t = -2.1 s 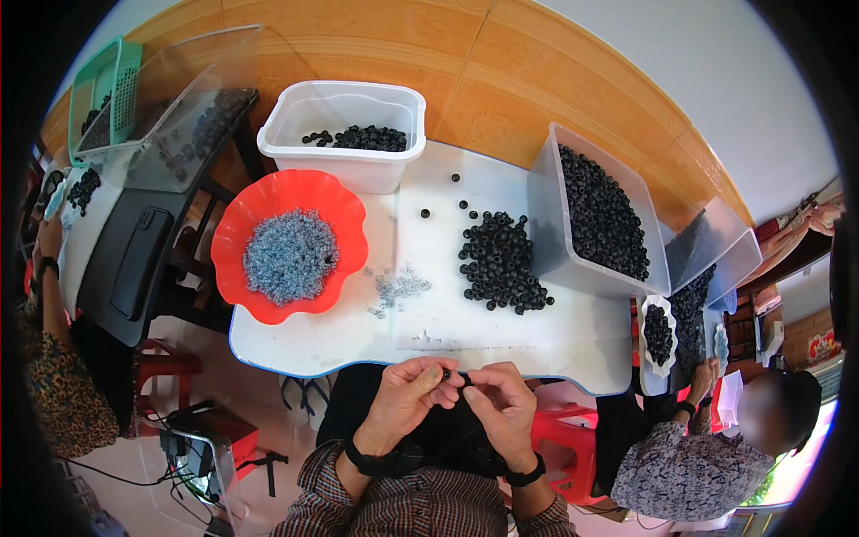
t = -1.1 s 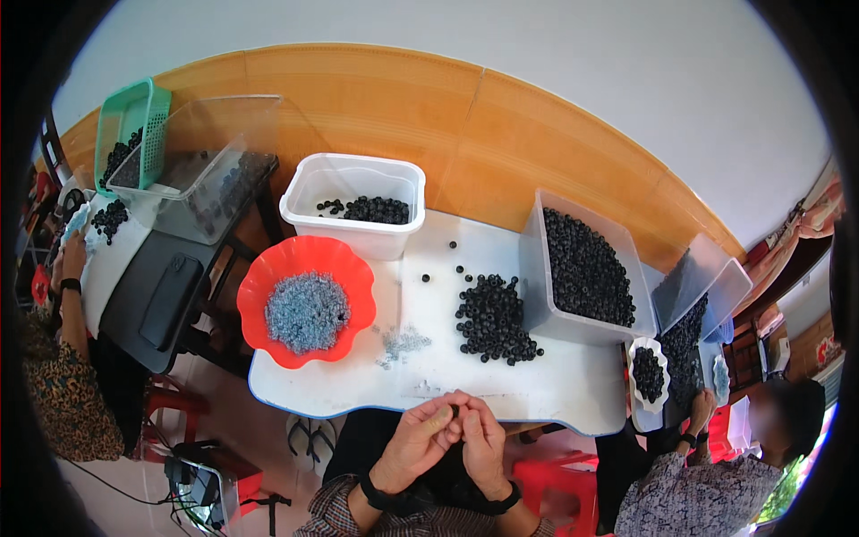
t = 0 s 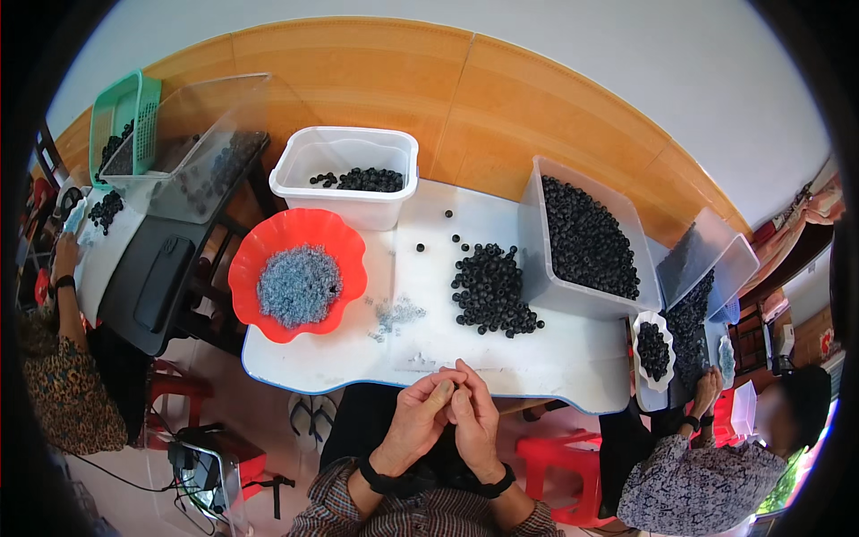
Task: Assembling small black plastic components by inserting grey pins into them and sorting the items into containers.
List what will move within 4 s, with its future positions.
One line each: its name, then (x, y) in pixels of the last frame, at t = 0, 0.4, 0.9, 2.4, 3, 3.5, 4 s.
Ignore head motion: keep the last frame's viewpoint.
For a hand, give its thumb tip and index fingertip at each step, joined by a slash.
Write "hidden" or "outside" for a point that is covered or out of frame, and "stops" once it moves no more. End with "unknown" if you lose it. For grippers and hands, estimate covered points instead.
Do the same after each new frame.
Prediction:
black round plastic housing: (456, 387) (461, 390) (468, 394) hidden (438, 378) hidden hidden
left hand: (444, 382)/(460, 376) (451, 385)/(455, 380) (459, 396)/(465, 384) (456, 396)/(466, 386) (425, 371)/(448, 373) (404, 271)/(418, 271) (368, 178)/(379, 182)
right hand: (458, 393)/(461, 363) (461, 399)/(460, 379) (473, 399)/(470, 388) (454, 401)/(452, 384) (427, 399)/(446, 363) (439, 406)/(444, 386) (440, 403)/(441, 387)

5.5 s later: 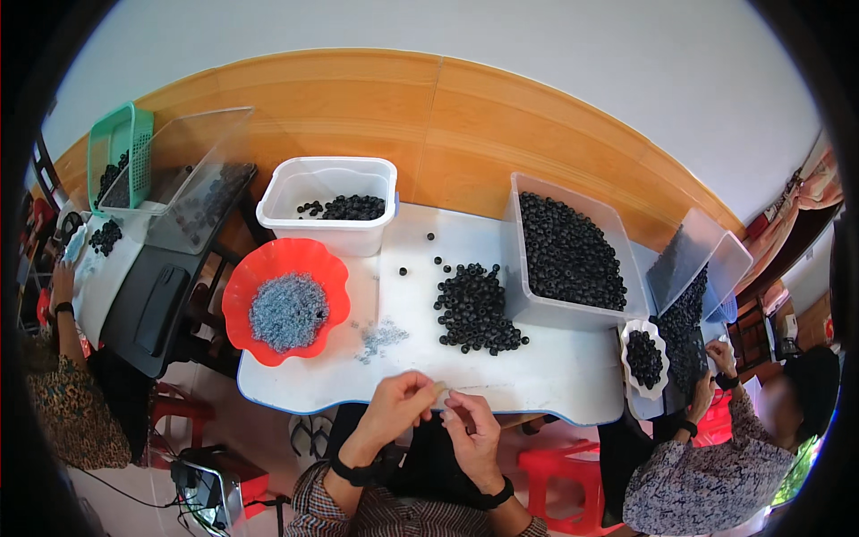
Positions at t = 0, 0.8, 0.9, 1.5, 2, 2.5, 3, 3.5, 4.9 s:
small translucent grey pin: (444, 393) (442, 428) (444, 429) (455, 413) (455, 411) (467, 403) (443, 401) (428, 402) hidden
black round plastic housing: hidden hidden hidden hidden hidden (453, 367) (421, 394) (420, 400) (418, 408)
left hand: (438, 385)/(435, 392) (440, 425)/(445, 432) (441, 424)/(446, 432) (439, 364)/(433, 360) (469, 356)/(459, 350) (456, 370)/(452, 364) (411, 394)/(423, 385) (407, 396)/(421, 389) (410, 406)/(419, 402)
right hand: (450, 413)/(450, 398) (446, 437)/(447, 425) (447, 437)/(448, 426) (459, 418)/(460, 414) (456, 417)/(459, 412) (469, 409)/(470, 404) (450, 404)/(452, 396) (434, 409)/(435, 399) (424, 414)/(425, 408)

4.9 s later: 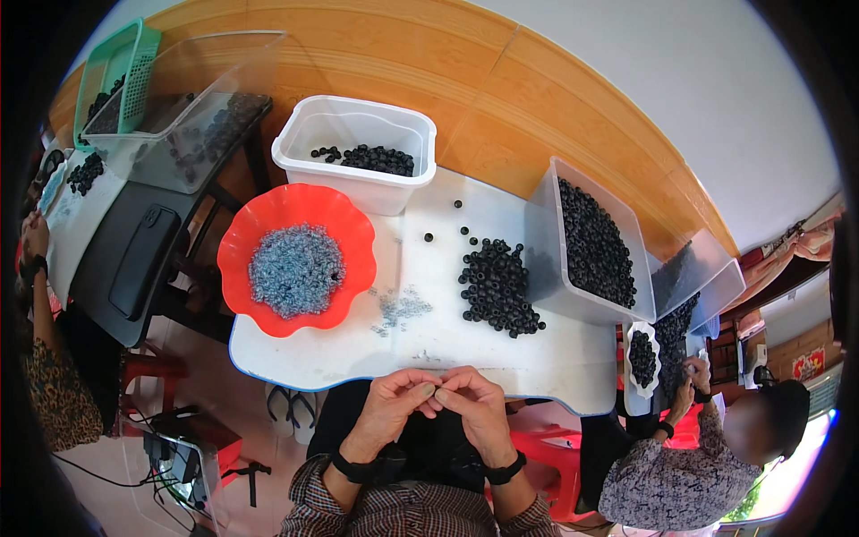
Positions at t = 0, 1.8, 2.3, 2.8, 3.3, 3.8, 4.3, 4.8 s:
small black plastic cap: hidden hidden (469, 325) (466, 328) (462, 332) (461, 342) (452, 374) (450, 377)
right hand: (442, 394)/(444, 388) (486, 335)/(495, 331) (477, 333)/(479, 326) (469, 333)/(472, 327) (469, 334)/(471, 328) (462, 350)/(465, 340) (455, 380)/(452, 369) (451, 384)/(452, 374)

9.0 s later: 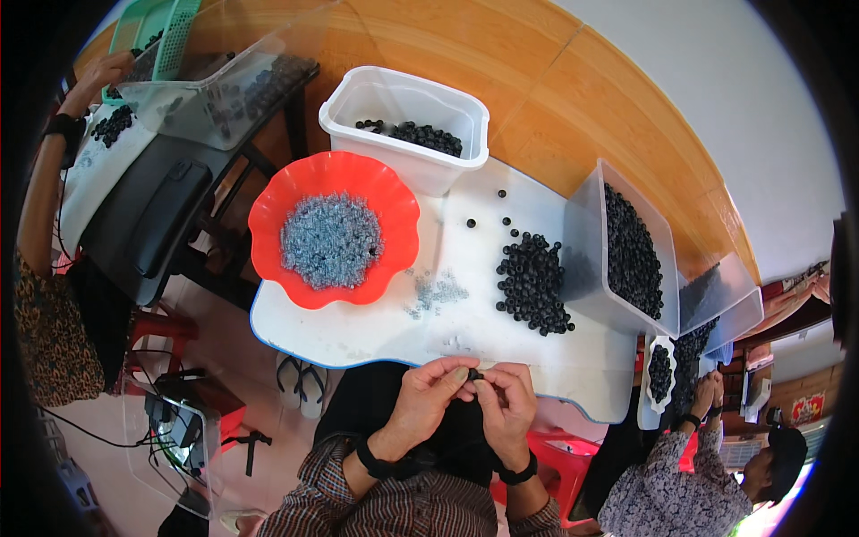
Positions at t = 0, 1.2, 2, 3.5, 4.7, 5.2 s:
left hand: (461, 372)/(474, 361) (466, 381)/(470, 371) (452, 371)/(471, 359) (444, 135)/(455, 143) (483, 366)/(485, 353) (480, 370)/(483, 356)
right hand: (478, 382)/(486, 375) (469, 392)/(478, 384) (479, 391)/(482, 380) (482, 369)/(483, 362) (491, 359)/(488, 355) (485, 359)/(483, 358)

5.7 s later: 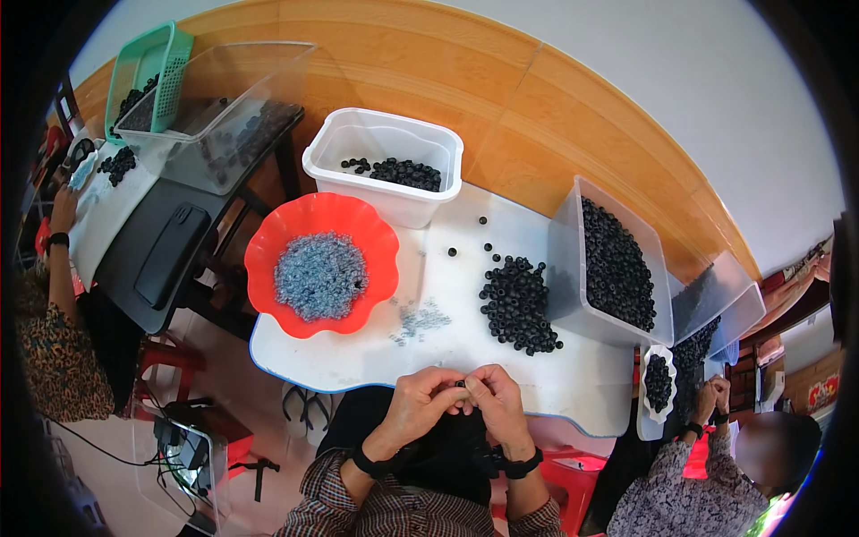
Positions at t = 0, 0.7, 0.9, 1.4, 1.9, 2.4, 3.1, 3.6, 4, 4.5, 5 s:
black round plastic housing: (459, 384) (460, 394) hidden hidden hidden (414, 372) (422, 376) (429, 379) (435, 386) stops
left hand: (465, 390)/(467, 381) (467, 402)/(466, 388) (457, 393)/(459, 386) (433, 379)/(440, 371) (416, 373)/(426, 369) (405, 370)/(415, 363) (399, 368)/(412, 359) (415, 375)/(428, 367) (424, 382)/(436, 373) (429, 387)/(445, 384) (426, 384)/(443, 381)
right hand: (470, 380)/(470, 380) (469, 389)/(469, 393) (483, 384)/(481, 389) (466, 355)/(475, 357) (472, 349)/(480, 345) (431, 353)/(435, 347) (442, 355)/(444, 350) (444, 388)/(448, 382) (445, 391)/(447, 386) (446, 396)/(449, 394) (451, 385)/(454, 385)

